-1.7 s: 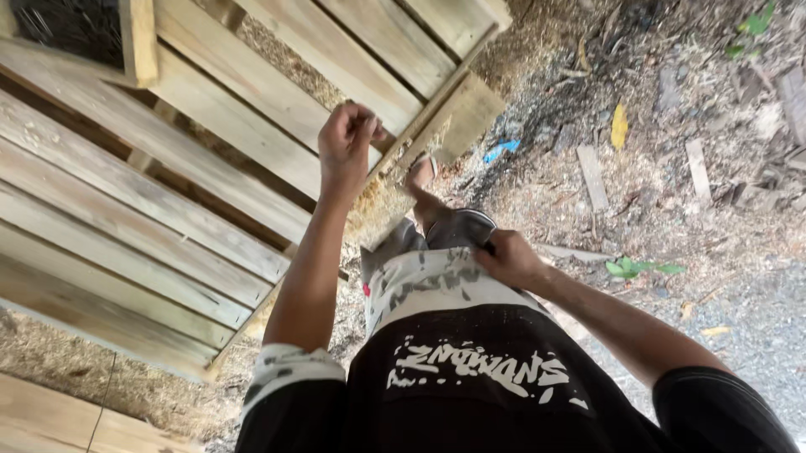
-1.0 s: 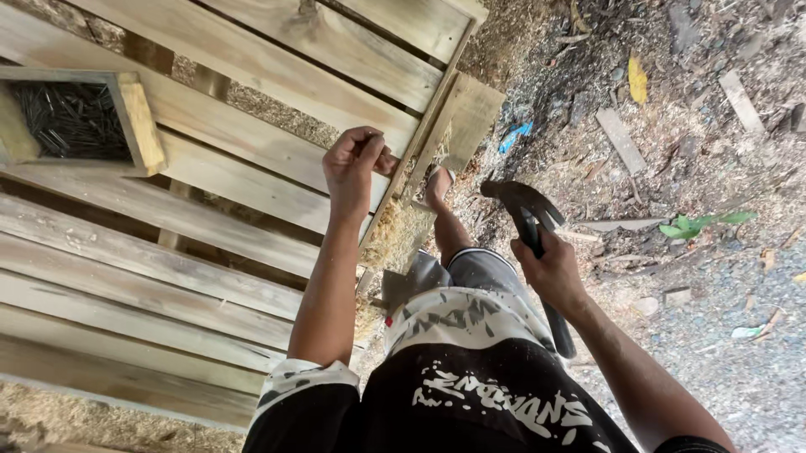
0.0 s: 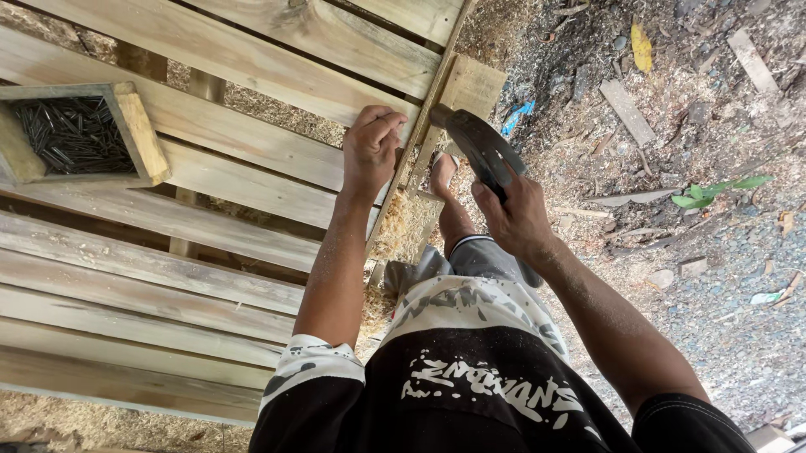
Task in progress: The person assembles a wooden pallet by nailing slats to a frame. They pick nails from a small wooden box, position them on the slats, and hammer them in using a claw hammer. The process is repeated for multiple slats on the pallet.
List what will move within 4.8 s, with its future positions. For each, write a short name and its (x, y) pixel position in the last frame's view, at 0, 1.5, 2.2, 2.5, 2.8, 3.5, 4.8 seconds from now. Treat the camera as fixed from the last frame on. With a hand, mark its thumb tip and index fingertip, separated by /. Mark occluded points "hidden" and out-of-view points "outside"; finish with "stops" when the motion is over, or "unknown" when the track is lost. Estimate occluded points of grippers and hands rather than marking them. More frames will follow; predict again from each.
claw hammer: (499, 179) (526, 181) (532, 185) (529, 186) (528, 186) (519, 183) (512, 179)
left hand: (393, 124)/(407, 118) (373, 137)/(375, 96) (379, 150)/(383, 94) (378, 147)/(382, 92) (381, 147)/(382, 96) (383, 146)/(386, 89) (384, 144)/(384, 87)
right hand: (477, 184)/(482, 180) (508, 195)/(510, 188) (513, 196)/(516, 203) (511, 194)/(516, 197) (509, 196)/(512, 199) (502, 193)/(510, 181) (493, 186)/(500, 178)

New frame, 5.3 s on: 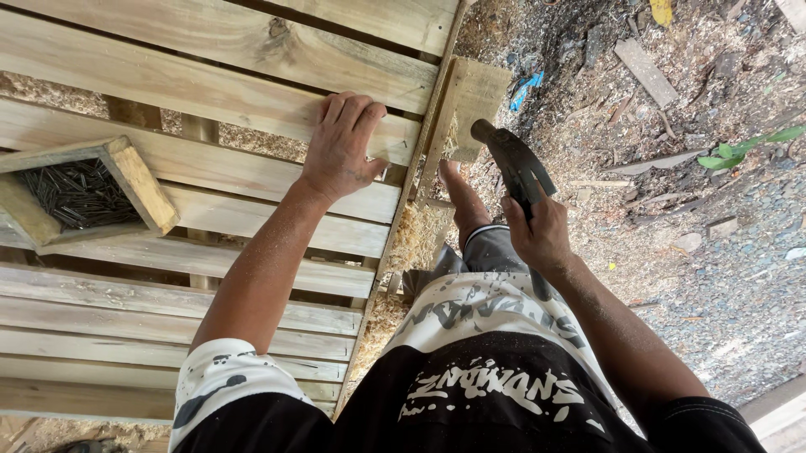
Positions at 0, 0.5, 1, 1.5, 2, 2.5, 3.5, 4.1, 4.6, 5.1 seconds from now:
claw hammer: (525, 189) (489, 214) (483, 208) (459, 165) (487, 193) (626, 260) (583, 215) (371, 6) (367, 12) (367, 12)
small wooden box of nails: (81, 193) (81, 193) (81, 193) (81, 193) (81, 193) (81, 193) (81, 193) (81, 193) (81, 193) (99, 229)
pale wooden slat: (189, 161) (189, 161) (189, 161) (189, 161) (189, 161) (189, 161) (189, 161) (189, 161) (185, 154) (155, 146)
left hand: (388, 160)/(381, 111) (380, 159)/(377, 112) (382, 160)/(380, 110) (384, 158)/(378, 100) (384, 157)/(381, 108) (391, 290)/(387, 295) (128, 195)/(124, 190) (177, 258)/(173, 255) (135, 251)/(161, 259) (149, 259)/(163, 256)
right hand: (507, 198)/(514, 185) (468, 218)/(471, 208) (449, 211)/(458, 194) (451, 196)/(457, 180) (466, 207)/(468, 189) (596, 267)/(610, 269) (566, 228)/(580, 218) (325, 40)/(311, 16) (334, 179)/(345, 160) (337, 176)/(352, 169)

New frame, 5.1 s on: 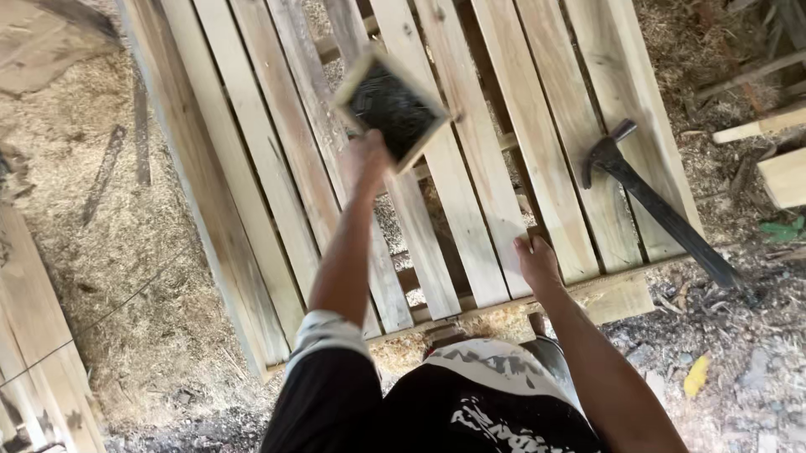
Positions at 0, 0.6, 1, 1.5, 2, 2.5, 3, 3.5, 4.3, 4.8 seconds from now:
small wooden box of nails: (392, 108) (287, 185) stops
pale wooden slat: (471, 120) (486, 105) (483, 109) (517, 147) (526, 154) (542, 159) (550, 163) (559, 164) (583, 165) (588, 179)
left hand: (374, 146)/(375, 153) (314, 221)/(330, 236) (473, 184)/(472, 185) (487, 170)/(481, 176) (487, 168)/(480, 175) (505, 181)/(497, 185) (507, 183)/(498, 185) (508, 182)/(498, 186) (510, 181)/(502, 183) (505, 185)/(495, 189)
right hand: (515, 239)/(520, 246) (541, 243)/(544, 253) (533, 260)/(533, 271) (546, 245)/(542, 241) (551, 248)/(547, 251) (560, 284)/(560, 282) (559, 286)/(558, 287) (563, 283)/(559, 286) (555, 287)/(559, 284) (574, 281)/(572, 283)

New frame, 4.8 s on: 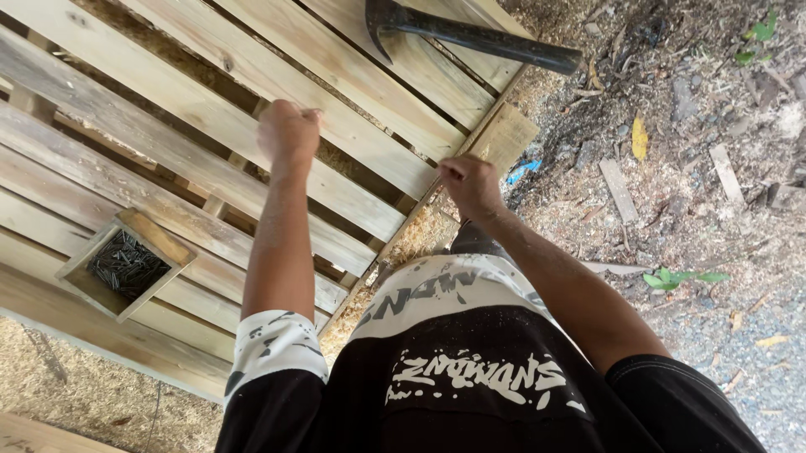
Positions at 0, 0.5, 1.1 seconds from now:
claw hammer: (463, 35) (469, 30) (499, 83)
left hand: (313, 113)/(308, 123) (362, 201)/(370, 197) (397, 235)/(397, 226)
right hand: (441, 160)/(441, 162) (441, 27)/outside (486, 81)/(492, 71)

